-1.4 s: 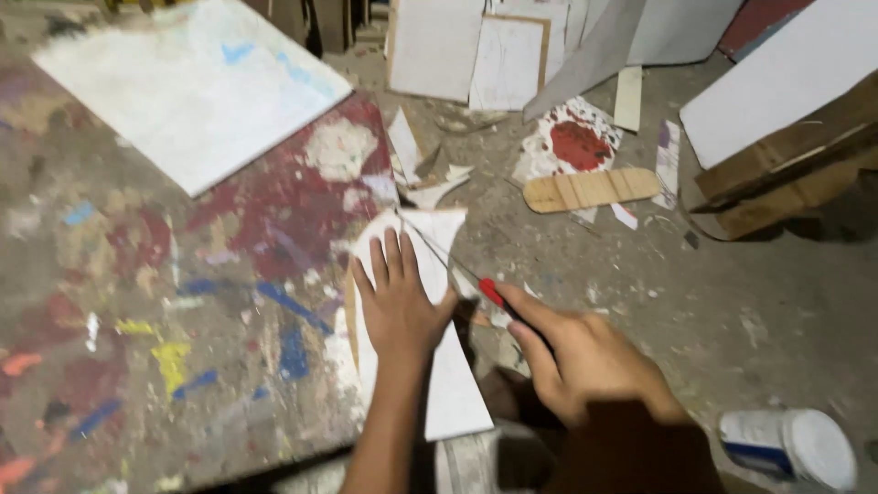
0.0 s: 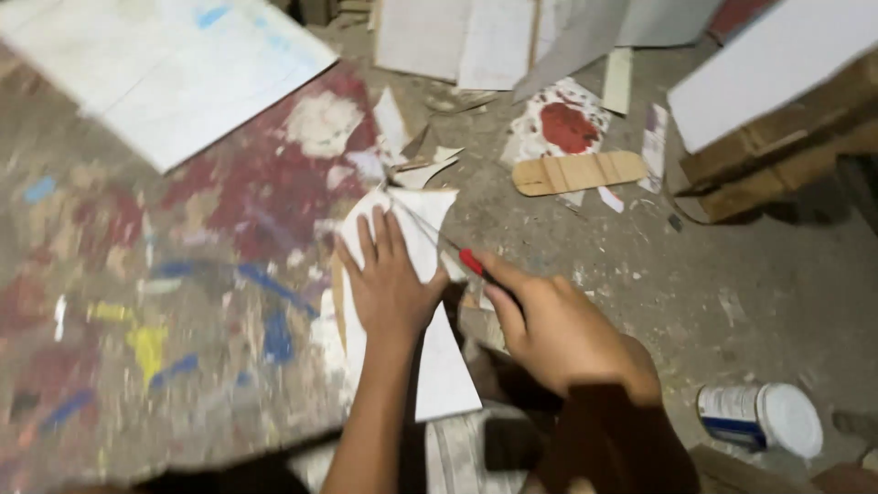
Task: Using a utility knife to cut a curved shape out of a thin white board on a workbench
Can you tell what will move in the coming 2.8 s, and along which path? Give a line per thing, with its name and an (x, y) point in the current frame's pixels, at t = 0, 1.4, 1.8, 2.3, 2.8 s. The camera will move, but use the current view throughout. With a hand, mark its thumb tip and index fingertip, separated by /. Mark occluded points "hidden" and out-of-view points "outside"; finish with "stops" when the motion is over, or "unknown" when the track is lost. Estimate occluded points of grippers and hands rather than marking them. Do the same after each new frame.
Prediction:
red-handled knife with long thin blade: (468, 258) (485, 282) (420, 230) (449, 250) (485, 274)
right hand: (500, 308)/(487, 279) (522, 322)/(492, 278) (436, 255)/(426, 230) (469, 284)/(455, 255) (514, 305)/(494, 266)

